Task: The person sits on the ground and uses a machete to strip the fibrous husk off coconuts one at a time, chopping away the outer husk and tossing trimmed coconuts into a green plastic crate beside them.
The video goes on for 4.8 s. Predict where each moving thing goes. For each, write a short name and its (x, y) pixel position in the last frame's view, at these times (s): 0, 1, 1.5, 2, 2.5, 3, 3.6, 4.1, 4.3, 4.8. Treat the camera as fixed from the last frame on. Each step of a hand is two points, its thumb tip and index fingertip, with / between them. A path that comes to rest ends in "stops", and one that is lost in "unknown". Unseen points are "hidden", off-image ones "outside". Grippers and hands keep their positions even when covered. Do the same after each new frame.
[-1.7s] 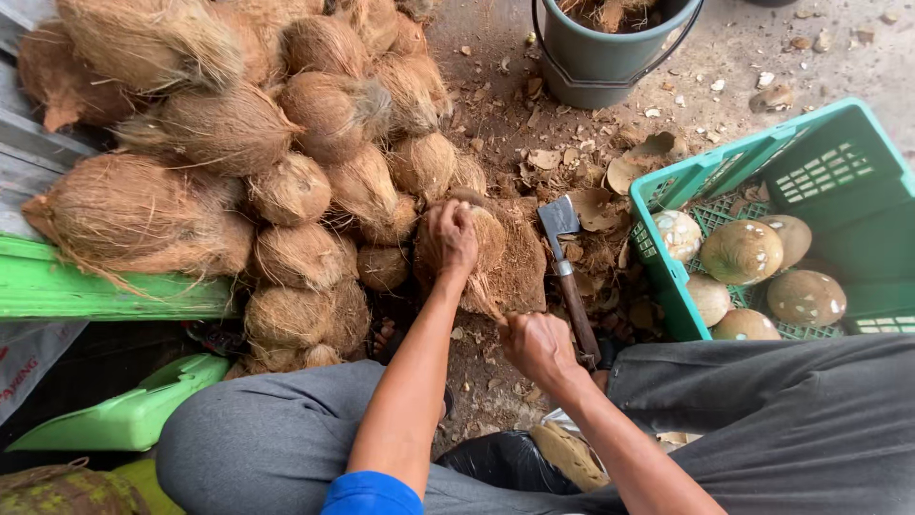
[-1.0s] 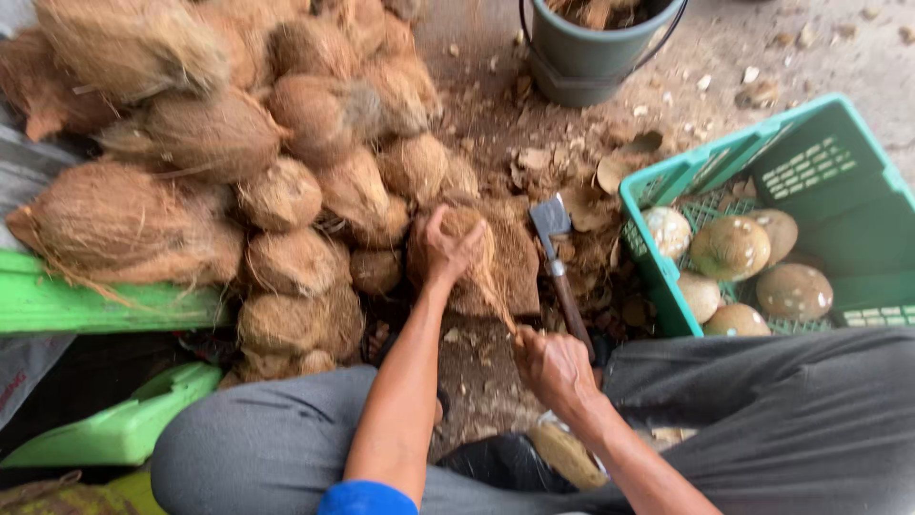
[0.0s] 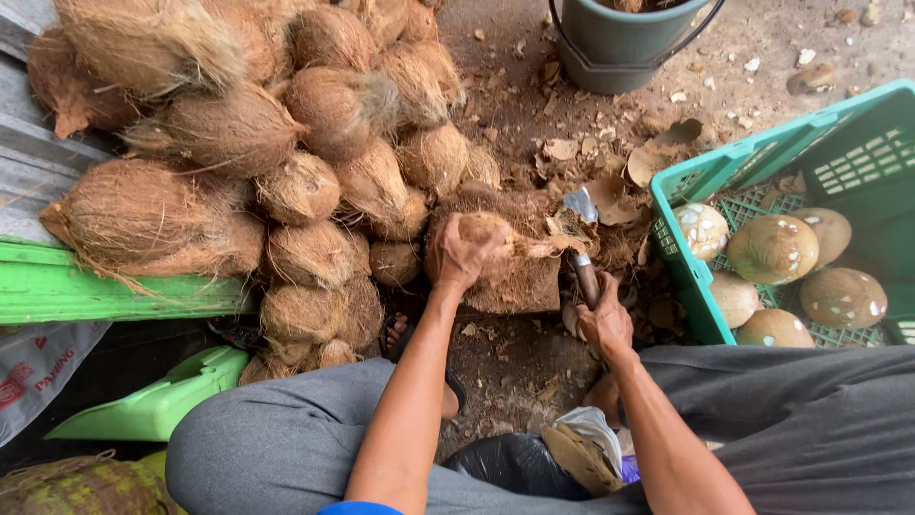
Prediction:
wooden-handled machete: (582, 257) (567, 252) (576, 250) (546, 281) (559, 257) (608, 251) (558, 275) (577, 257) (558, 276) (623, 247)
left hand: (494, 228)/(462, 217) (476, 209)/(467, 225) (488, 215)/(475, 226) (476, 221)/(462, 217) (470, 207)/(475, 217) (483, 207)/(475, 211) (491, 211)/(485, 219) (490, 207)/(487, 215) (479, 208)/(478, 216) (457, 217)/(460, 221)
right hand: (578, 304)/(605, 273) (554, 290)/(563, 295) (554, 292)/(555, 297) (537, 313)/(542, 317) (549, 303)/(550, 305) (561, 290)/(563, 302) (542, 312)/(541, 317) (552, 297)/(564, 317) (540, 306)/(553, 323) (594, 281)/(598, 293)

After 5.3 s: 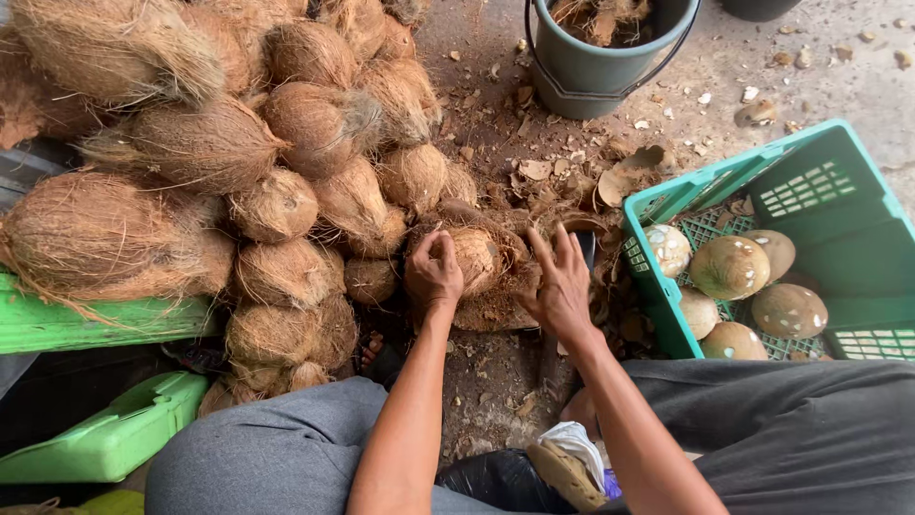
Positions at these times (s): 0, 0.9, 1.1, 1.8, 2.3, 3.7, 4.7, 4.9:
wooden-handled machete: (575, 279) (575, 279) (575, 279) (556, 298) (592, 267) (550, 282) (527, 300) (526, 308)
tuft of coconut husk: hidden (623, 116) outside hidden hidden hidden hidden hidden
right hand: (520, 295)/(542, 233) (648, 121)/(625, 84) outside (540, 320)/(561, 307) (565, 282)/(570, 282) (526, 306)/(532, 325) (514, 324)/(523, 338) (513, 326)/(530, 344)

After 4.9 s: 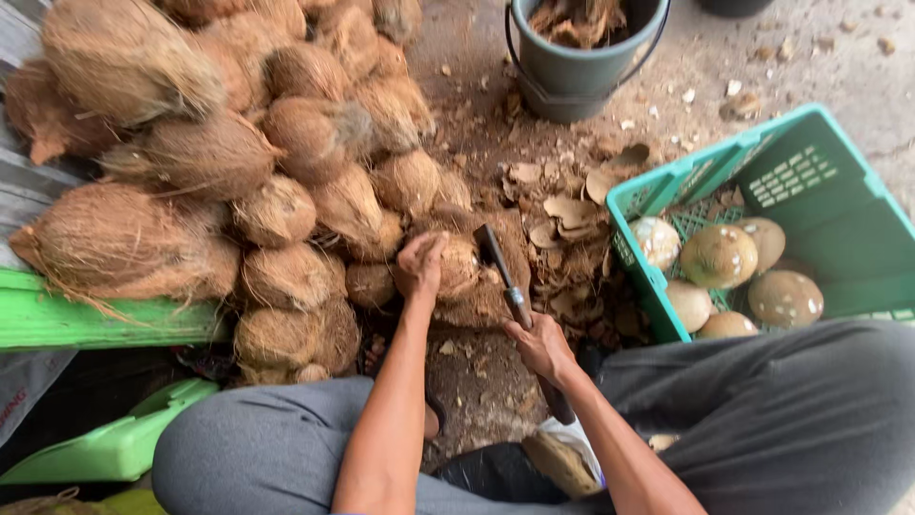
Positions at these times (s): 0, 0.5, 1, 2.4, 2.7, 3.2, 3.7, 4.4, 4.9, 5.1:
wooden-handled machete: (513, 296) (530, 271) (547, 258) (528, 295) (537, 285) (526, 285) (515, 284) (502, 291) (533, 274) (548, 262)
left hand: (438, 232)/(435, 242) (440, 222)/(443, 247) (437, 226)/(444, 249) (443, 235)/(451, 250) (445, 236)/(451, 252) (456, 234)/(439, 250) (438, 225)/(444, 242) (434, 225)/(441, 245) (438, 232)/(445, 245) (434, 232)/(437, 235)
right hand: (507, 320)/(524, 337) (514, 298)/(519, 318) (517, 289)/(519, 307) (506, 308)/(509, 323) (514, 304)/(518, 324) (515, 309)/(523, 310) (499, 310)/(507, 327) (500, 307)/(499, 312) (515, 294)/(521, 314) (525, 288)/(534, 306)

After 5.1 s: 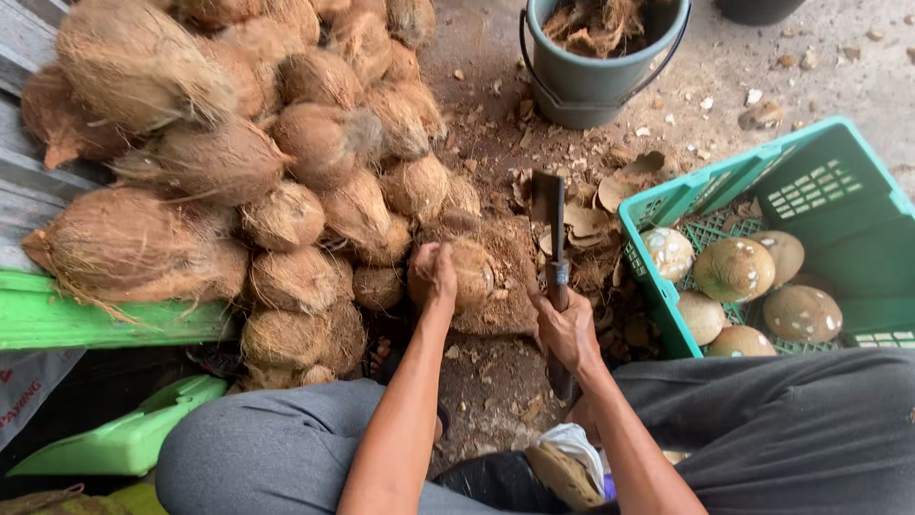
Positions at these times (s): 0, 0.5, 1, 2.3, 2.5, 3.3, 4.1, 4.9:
wooden-handled machete: (558, 272) (544, 288) (519, 301) (528, 302) (533, 283) (521, 295) (531, 303) (517, 307)
left hand: (443, 235)/(446, 238) (448, 239)/(453, 256) (452, 241)/(454, 254) (441, 234)/(450, 249) (442, 236)/(451, 249) (440, 242)/(450, 250) (440, 248)/(450, 261) (444, 245)/(453, 261)
right hand: (534, 295)/(542, 314) (517, 310)/(525, 333) (506, 317)/(519, 342) (505, 311)/(519, 333) (507, 306)/(518, 329) (510, 320)/(527, 332) (517, 309)/(515, 327) (511, 316)/(519, 331)

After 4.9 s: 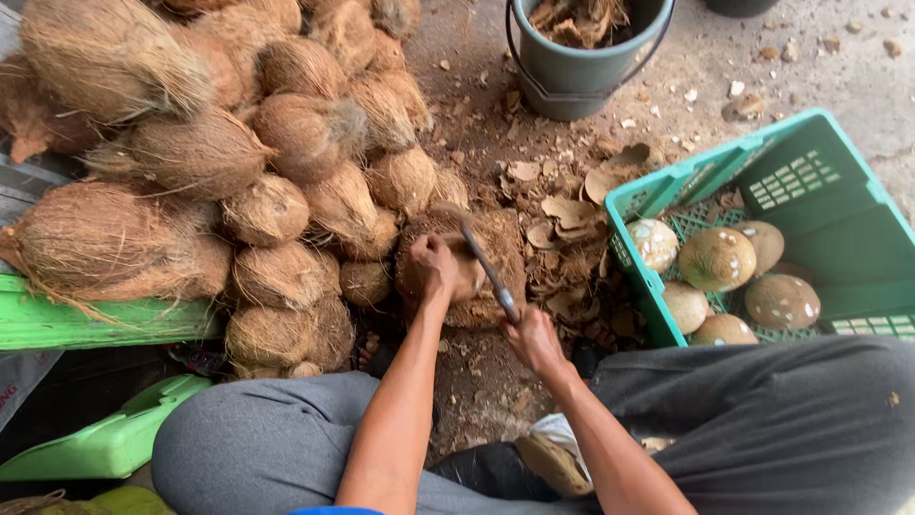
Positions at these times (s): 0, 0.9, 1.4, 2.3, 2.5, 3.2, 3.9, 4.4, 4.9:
wooden-handled machete: (505, 298) (512, 293) (522, 288) (507, 296) (523, 279) (516, 287) (513, 284) (517, 299) (549, 274)
left hand: (431, 238)/(440, 253) (433, 235)/(443, 250) (432, 230)/(443, 242) (429, 232)/(440, 251) (430, 230)/(443, 250) (430, 239)/(437, 258) (452, 252)/(421, 252) (454, 248)/(423, 245) (438, 233)/(436, 252)
right hand: (500, 307)/(508, 322) (505, 318)/(505, 323) (501, 306)/(507, 316) (497, 305)/(508, 327) (504, 310)/(507, 322) (495, 302)/(511, 325) (502, 311)/(516, 314) (508, 323)/(519, 329) (529, 300)/(532, 310)

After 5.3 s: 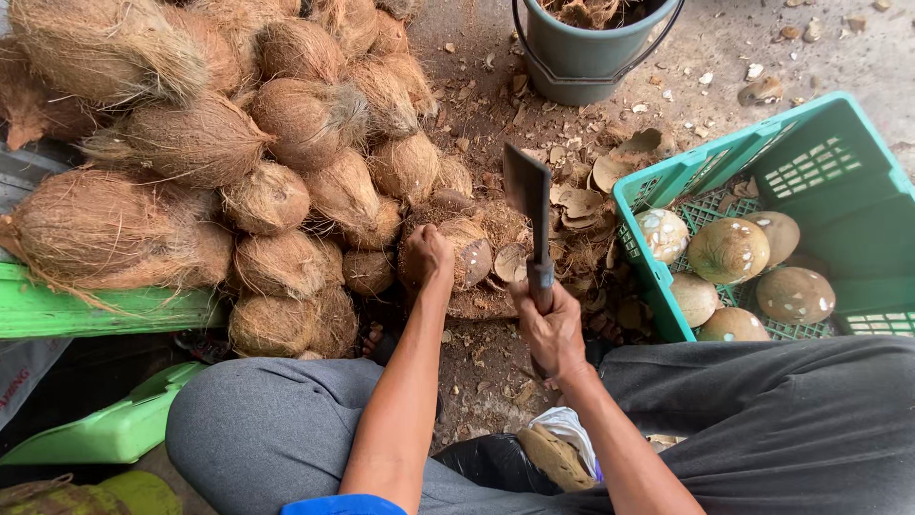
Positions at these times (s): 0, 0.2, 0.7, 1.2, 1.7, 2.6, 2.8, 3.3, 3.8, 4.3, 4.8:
wooden-handled machete: (540, 272) (512, 276) (537, 270) (507, 277) (537, 268) (514, 288) (531, 283) (556, 257) (540, 270) (543, 284) (510, 284)
left hand: (426, 229)/(439, 240) (434, 226)/(440, 231) (434, 233)/(445, 239) (432, 227)/(447, 233) (452, 223)/(460, 236) (472, 234)/(430, 229) (464, 240)/(437, 234) (465, 232)/(430, 227) (445, 216)/(450, 225) (443, 217)/(455, 235) (445, 222)/(457, 237)
right hand: (516, 300)/(515, 303) (504, 304)/(515, 314) (513, 291)/(512, 302) (499, 310)/(504, 317) (519, 293)/(531, 306) (507, 314)/(520, 324) (535, 310)/(534, 313) (536, 283)/(548, 300) (517, 297)/(520, 311) (514, 297)/(512, 308) (507, 303)/(515, 319)

